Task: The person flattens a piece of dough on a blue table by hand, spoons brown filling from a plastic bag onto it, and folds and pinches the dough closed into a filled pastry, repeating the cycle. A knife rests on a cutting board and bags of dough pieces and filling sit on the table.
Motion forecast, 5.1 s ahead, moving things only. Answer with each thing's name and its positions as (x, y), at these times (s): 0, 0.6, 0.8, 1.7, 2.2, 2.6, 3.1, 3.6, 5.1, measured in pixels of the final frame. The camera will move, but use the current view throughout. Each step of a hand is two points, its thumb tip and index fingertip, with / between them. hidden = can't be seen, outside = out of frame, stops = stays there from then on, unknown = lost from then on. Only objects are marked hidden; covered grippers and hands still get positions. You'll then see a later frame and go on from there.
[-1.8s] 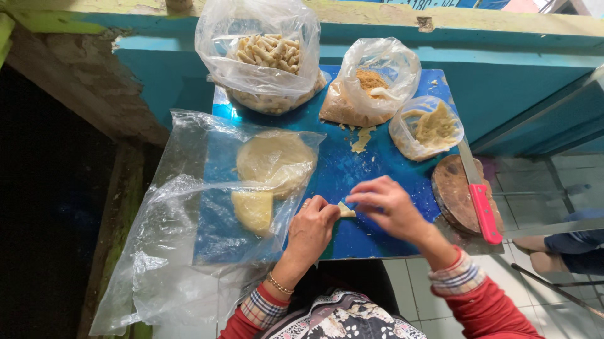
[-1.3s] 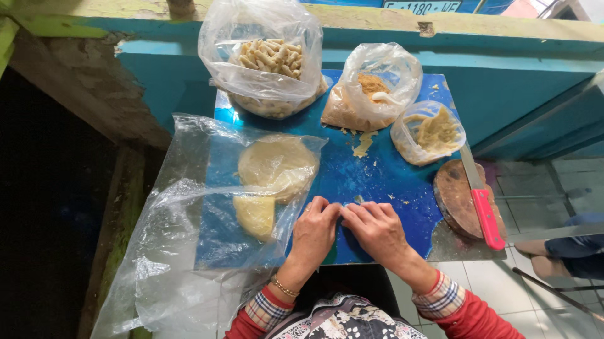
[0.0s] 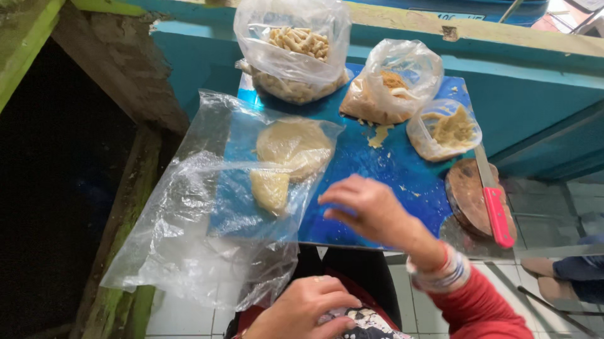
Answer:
large clear plastic bag: (222, 202) (225, 182) (223, 186) (230, 205) (217, 188) (207, 160) (205, 181) stops
wedge-shaped stack of dough wrappers: (270, 189) (270, 189) (270, 189) (281, 193) (153, 268) (189, 264) (355, 150) (367, 154) (346, 129)
left hand: (348, 320)/(350, 307) (191, 225)/(191, 216) (196, 193)/(198, 185) (275, 172)/(279, 152) (143, 261)/(128, 236) (170, 242)/(139, 212) (348, 141)/(333, 120) (362, 155)/(352, 132) (336, 137)/(329, 117)
right hand: (331, 206)/(327, 193) (256, 272)/(255, 268) (266, 286)/(266, 284) (274, 272)/(279, 250) (234, 209)/(243, 169) (241, 169)/(249, 140) (364, 144)/(364, 127) (386, 155)/(381, 151) (348, 132)/(349, 123)

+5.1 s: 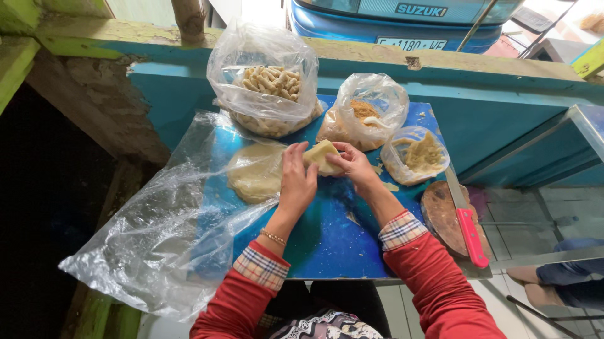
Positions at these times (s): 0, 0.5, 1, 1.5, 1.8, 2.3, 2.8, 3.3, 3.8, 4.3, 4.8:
small dough wrapper: hidden hidden hidden (356, 164) (342, 232) (347, 240) (347, 238) (342, 235) (345, 233) (346, 235) (348, 236)
left hand: (315, 163)/(307, 144) (297, 192)/(297, 174) (311, 215)/(316, 196) (317, 227)/(323, 211) (322, 243)/(329, 227) (322, 248)/(330, 237) (329, 254)/(334, 245) (332, 253)/(334, 245) (335, 253)/(336, 245) (335, 255)/(336, 247) (340, 260)/(339, 250)
right hand: (327, 157)/(328, 147) (323, 158)/(331, 145) (325, 164)/(326, 159) (366, 165)/(361, 163) (354, 246)/(348, 235) (410, 201)/(413, 179) (423, 184)/(425, 175) (362, 239)/(340, 222) (374, 222)/(358, 205) (380, 229)/(382, 212) (423, 192)/(428, 185)

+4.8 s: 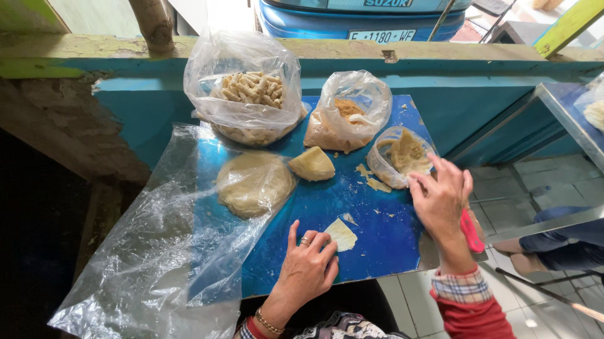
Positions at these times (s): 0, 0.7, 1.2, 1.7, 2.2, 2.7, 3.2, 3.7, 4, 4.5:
small white plastic spoon: (358, 119) (365, 121) (370, 122) (350, 228) (360, 208) (359, 162) (357, 114) stops
left hand: (335, 260)/(333, 250) (346, 279)/(346, 261) (329, 253)/(326, 250) (327, 248)/(333, 232) (317, 247)/(320, 233) (326, 248)/(319, 242) (321, 241)/(317, 241) (326, 250)/(326, 240) (331, 255)/(331, 248) (324, 239)/(325, 240)
right hand: (408, 182)/(412, 175) (354, 118)/(354, 119) (382, 124)/(379, 127) (355, 228)/(356, 225) (371, 204)/(368, 202) (360, 114)/(360, 106) (345, 242)/(350, 236) (341, 243)/(346, 238) (340, 257)/(341, 241) (333, 241)/(337, 236)

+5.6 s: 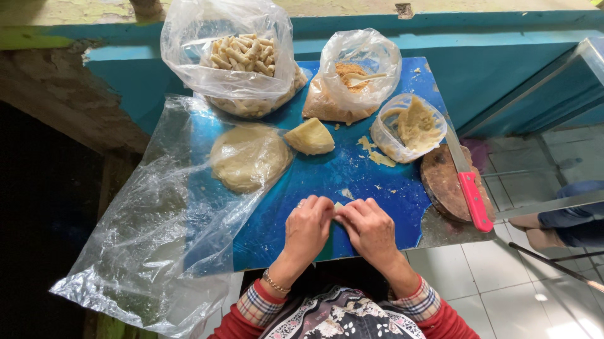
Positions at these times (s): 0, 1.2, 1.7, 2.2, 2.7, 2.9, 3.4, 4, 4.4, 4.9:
small dough wrapper: hidden hidden hidden hidden (333, 110) (340, 155) (342, 211) stops
left hand: (332, 213)/(330, 211) (323, 208)/(330, 194) (329, 209)/(336, 195) (304, 174)/(309, 152) (305, 157)/(307, 126) (304, 170)/(307, 139) (326, 222)/(331, 212) (329, 231)/(331, 220) (332, 231)/(331, 225) (332, 231)/(331, 225)
right hand: (339, 217)/(342, 213) (336, 111)/(333, 103) (320, 137)/(323, 130) (317, 129)/(318, 124) (342, 108)/(338, 106) (356, 155)/(348, 148) (403, 159)/(410, 143) (368, 207)/(348, 192) (382, 202)/(353, 192) (363, 223)/(357, 209)

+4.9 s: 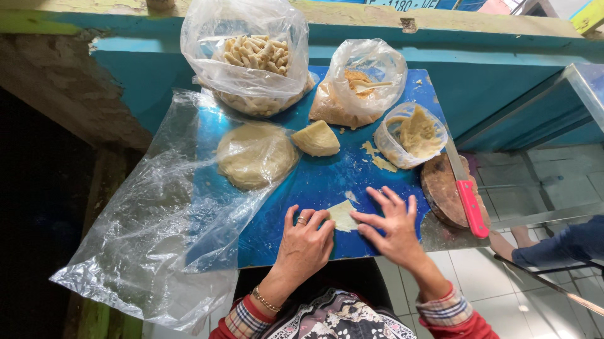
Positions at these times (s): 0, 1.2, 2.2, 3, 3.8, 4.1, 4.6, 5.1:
left hand: (330, 235)/(329, 228) (330, 233)/(329, 228) (338, 244)/(332, 236) outside (329, 233)/(326, 225) (330, 234)/(327, 226) (329, 235)/(325, 226) (329, 236)/(325, 219)
right hand: (360, 228)/(354, 214) (369, 215)/(359, 205) (364, 86)/(366, 89) (371, 80)/(381, 67) (355, 93)/(365, 82) (370, 84)/(369, 83) (344, 225)/(354, 210) outside/(305, 338)

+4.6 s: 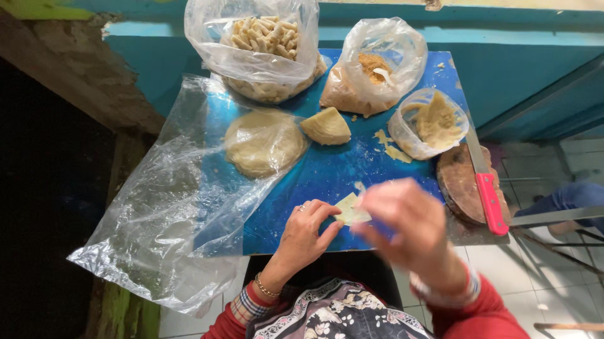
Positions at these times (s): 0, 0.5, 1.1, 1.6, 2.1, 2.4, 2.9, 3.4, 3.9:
small white plastic spoon: (383, 74) (383, 74) (383, 74) (383, 68) (377, 63) (394, 70) (394, 71) (393, 71) (388, 69)
left hand: (340, 224)/(337, 215) (340, 225)/(336, 208) (336, 218)/(334, 203) (337, 219)/(335, 208) (335, 219)/(335, 212) (335, 214)/(335, 207) (336, 228)/(337, 222) (338, 225)/(339, 219) (341, 231)/(340, 225)
right hand: (355, 215)/(365, 201) (313, 332)/(310, 327) (360, 270)/(356, 263) (385, 71)/(393, 65) (386, 57)/(387, 60) (413, 69)/(410, 75) (368, 67)/(371, 67) (412, 64)/(410, 71) (395, 61)/(398, 65)

